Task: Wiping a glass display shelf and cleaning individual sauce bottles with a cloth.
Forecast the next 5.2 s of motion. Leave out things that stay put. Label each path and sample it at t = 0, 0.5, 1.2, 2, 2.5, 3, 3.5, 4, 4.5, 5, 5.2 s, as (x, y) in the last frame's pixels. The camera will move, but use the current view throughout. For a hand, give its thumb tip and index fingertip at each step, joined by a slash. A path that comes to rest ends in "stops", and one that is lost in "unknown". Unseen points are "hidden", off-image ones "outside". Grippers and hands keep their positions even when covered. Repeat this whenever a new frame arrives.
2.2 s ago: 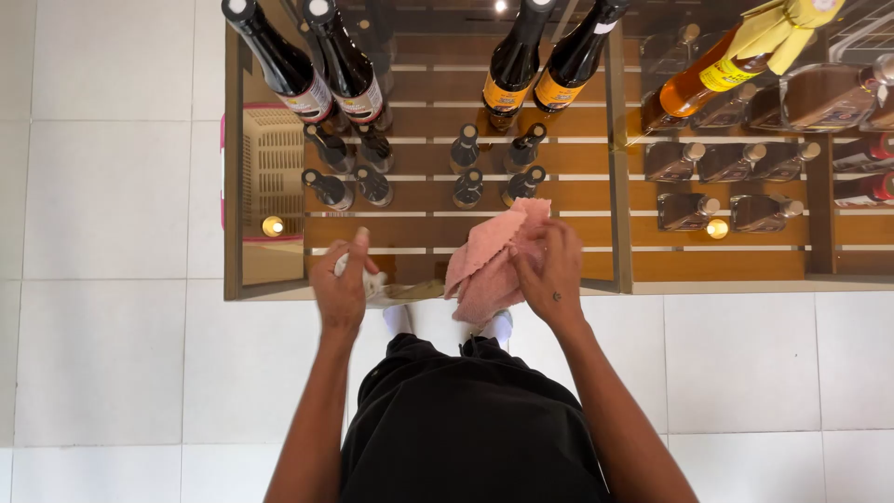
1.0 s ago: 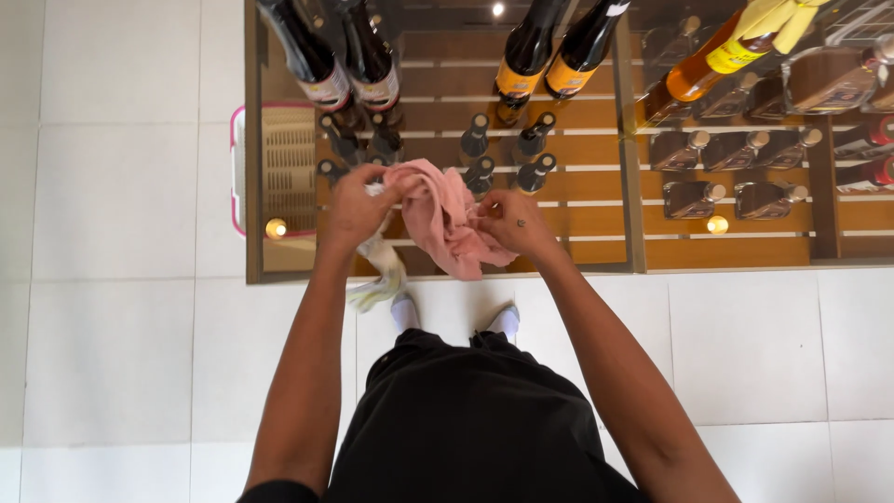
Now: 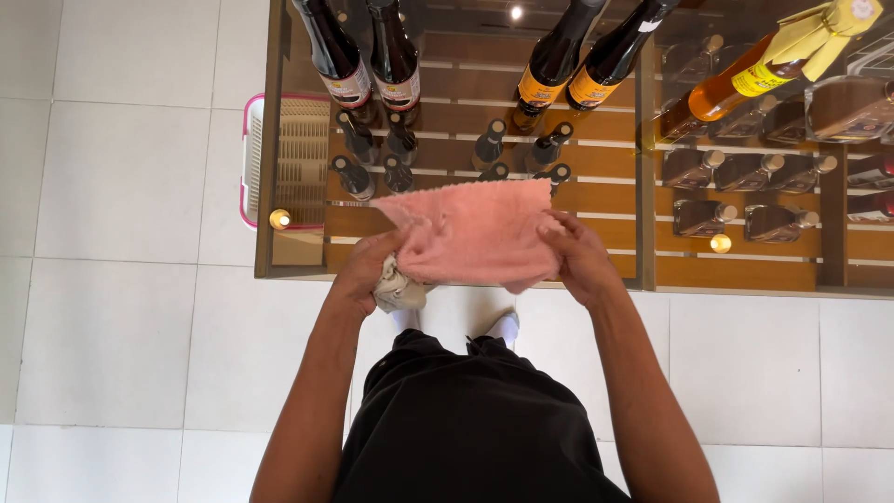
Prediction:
pink cloth: (472, 233) (484, 229) (505, 217) (512, 232) (532, 181) (516, 200) (515, 204) (511, 204) (515, 214) (511, 202) (518, 180)
white and yellow patterned rag: (398, 289) (378, 260) (383, 270) (367, 280) (383, 270) (384, 266) (385, 260) (387, 241) (371, 232) (381, 257) (379, 231)
left hand: (400, 228)/(411, 233) (393, 218)/(385, 190) (405, 195)/(402, 188) (449, 248)/(439, 239) (441, 170)/(438, 161) (435, 187)/(430, 181) (431, 177)/(416, 184) (431, 182)/(426, 175) (432, 235)/(441, 230) (430, 139)/(424, 137) (422, 100)/(417, 103)
right hand: (545, 228)/(544, 213) (594, 215)/(599, 188) (610, 214)/(621, 207) (575, 252)/(590, 258) (625, 173)/(632, 178) (607, 190)/(617, 197) (595, 196)/(612, 173) (618, 178)/(631, 158) (549, 273)/(556, 244) (614, 165)/(619, 169) (636, 116)/(640, 121)

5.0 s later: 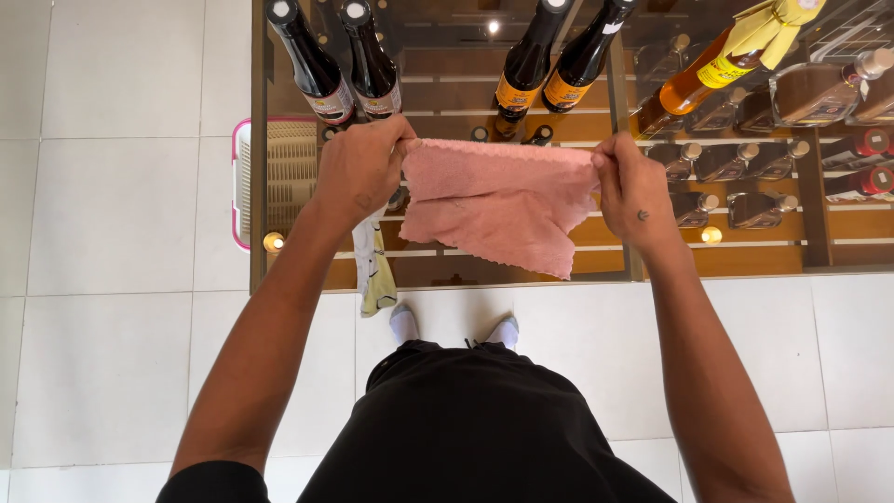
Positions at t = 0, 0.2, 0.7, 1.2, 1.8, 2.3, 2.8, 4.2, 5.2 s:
pink cloth: (497, 200) (502, 177) (500, 196) (507, 223) (505, 215) (466, 201) (454, 217) (441, 228) (403, 239)
white and yellow patterned rag: (372, 263) (368, 237) (357, 185) (370, 213) (382, 236) (381, 238) (369, 225) (388, 231) (360, 243)
left hand: (412, 143)/(407, 141) (402, 105)/(397, 108) (398, 242)/(397, 237) (431, 185)/(427, 171) (456, 285)/(478, 247) (445, 302)/(447, 276) (432, 256)/(432, 227) (435, 265)/(426, 255) (396, 298)/(372, 254)
right hand: (595, 157)/(600, 161) (613, 109)/(617, 113) (598, 233)/(600, 231) (595, 193)/(605, 178) (579, 233)/(596, 238) (440, 233)/(434, 200) (463, 261)/(459, 250) (451, 207)/(435, 185) (395, 213)/(380, 165)

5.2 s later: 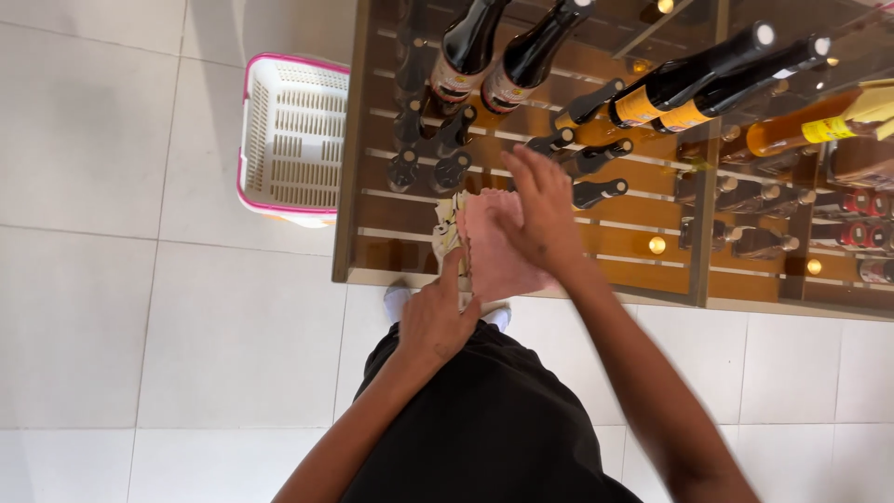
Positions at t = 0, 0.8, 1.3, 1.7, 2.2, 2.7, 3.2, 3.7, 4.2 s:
pink cloth: (501, 243) (678, 268) (593, 285) (639, 256) (522, 254) (571, 230) (428, 248) (478, 214) (454, 268)
white and yellow patterned rag: (448, 235) (322, 322) (359, 343) (344, 331) (351, 308) (340, 298) (339, 299) (339, 299) (342, 307)
left hand: (477, 301)/(458, 250) (328, 278)/(303, 279) (304, 293)/(310, 295) (300, 287)/(312, 289) (328, 261)/(327, 250) (336, 260)/(331, 239) (331, 253)/(329, 234) (329, 255)/(328, 239) (316, 258)/(330, 245)
right hand: (497, 214)/(502, 162) (651, 254)/(681, 226) (563, 295)/(573, 249) (606, 259)/(617, 218) (490, 264)/(497, 217) (542, 236)/(553, 200) (400, 264)/(393, 215) (449, 224)/(448, 178) (430, 300)/(417, 249)

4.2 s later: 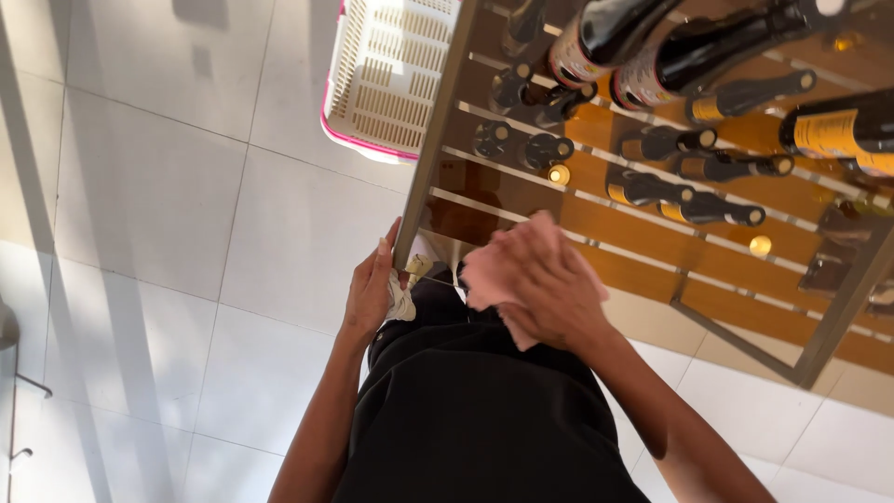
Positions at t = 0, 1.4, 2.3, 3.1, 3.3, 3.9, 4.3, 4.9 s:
pink cloth: (531, 277) (469, 195) (597, 237) (637, 215) (651, 225) (678, 163) (696, 108) (732, 5)
white and yellow patterned rag: (404, 293) (379, 251) (363, 221) (373, 222) (382, 225) (384, 232) stops
left hand: (384, 242)/(400, 220) (407, 219)/(420, 212) (381, 209)/(380, 200) (392, 213)/(380, 202) (400, 211)/(392, 203) (393, 215)/(382, 208) stops
right hand: (497, 304)/(493, 248) (443, 212)/(456, 162) (550, 237)/(610, 192) (599, 213)/(650, 180) (618, 220)/(661, 183) (647, 157)/(697, 111) (658, 106)/(720, 53) outside

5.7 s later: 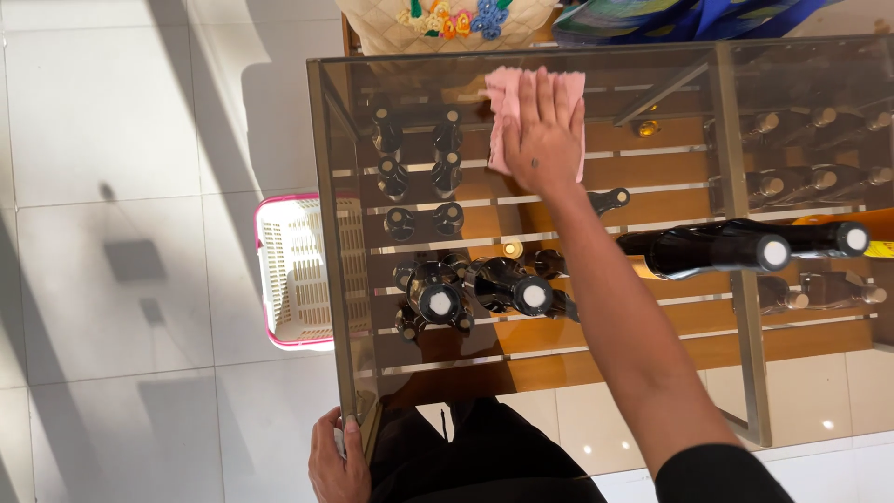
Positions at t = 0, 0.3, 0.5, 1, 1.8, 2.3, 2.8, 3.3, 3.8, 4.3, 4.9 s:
pink cloth: (535, 122) (539, 184) (539, 211) (551, 296) (367, 367) (353, 272) (362, 154) (363, 178) (342, 244) (360, 346) (454, 423)
white and yellow patterned rag: (344, 437) (354, 439) (351, 438) hidden hidden (345, 375) (323, 251) (310, 307) (298, 362) (290, 384) (354, 344)
left hand: (348, 418)/(341, 412) (349, 418)/(339, 410) (349, 416)/(341, 406) (363, 388)/(354, 382) (358, 409)/(350, 377) (368, 371)/(349, 331) (346, 245)/(322, 204) (342, 248)/(323, 208) (321, 359)/(328, 343) (314, 392)/(299, 403) (402, 350)/(383, 302)
right hand: (513, 119)/(530, 74) (516, 182)/(533, 136) (515, 213)/(535, 168) (526, 287)/(548, 248) (344, 379)/(343, 332) (329, 277)/(335, 227) (333, 147)/(361, 104) (340, 173)/(369, 134) (316, 240)/(338, 196) (332, 354)/(344, 307) (437, 434)/(433, 392)

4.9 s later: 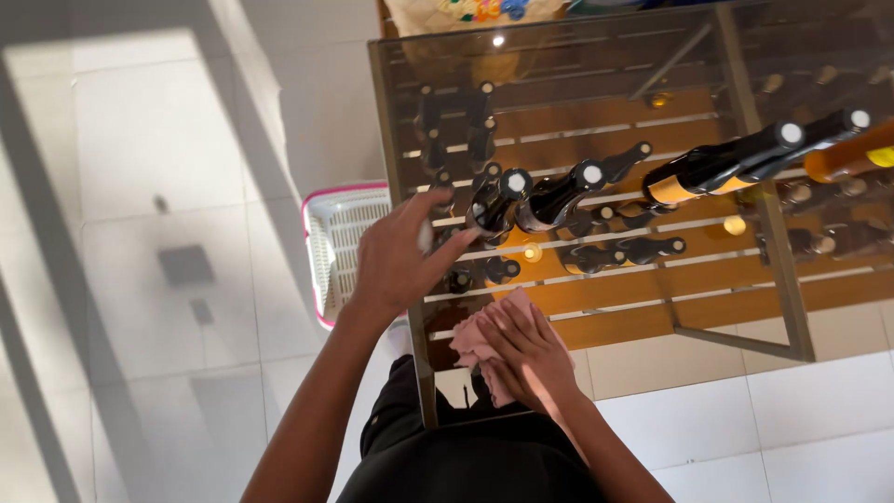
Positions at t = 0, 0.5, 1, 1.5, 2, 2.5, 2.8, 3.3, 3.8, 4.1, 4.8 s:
pink cloth: (506, 342) (506, 344) (503, 342) (500, 315) (473, 257) (468, 249) (471, 275) (517, 320) (538, 341) stops
white and yellow patterned rag: (425, 238) (409, 263) (417, 250) (450, 229) (416, 246) (398, 256) (409, 251) (437, 232) (463, 224) stops
dark sauce bottle with pinkish label: (496, 207) (489, 207) (490, 209) (469, 215) (443, 219) (427, 229) (438, 224) (459, 221) (481, 217) stops
left hand: (467, 234)/(446, 203) (524, 228)/(495, 173) (524, 213)/(499, 182) (496, 216)/(470, 184) (469, 233)/(441, 191) (453, 238)/(423, 200) (463, 236)/(434, 201) (485, 223)/(457, 193) (507, 217)/(487, 189) (506, 214)/(486, 188) (514, 234)/(477, 166)
right hand: (490, 356)/(483, 316) (489, 359)/(480, 320) (486, 355)/(476, 317) (481, 328)/(472, 290) (448, 265)/(444, 229) (443, 258)/(441, 221) (462, 285)/(459, 246) (502, 329)/(499, 288) (521, 349)/(521, 308) (523, 349)/(522, 308) (529, 353)/(524, 309)

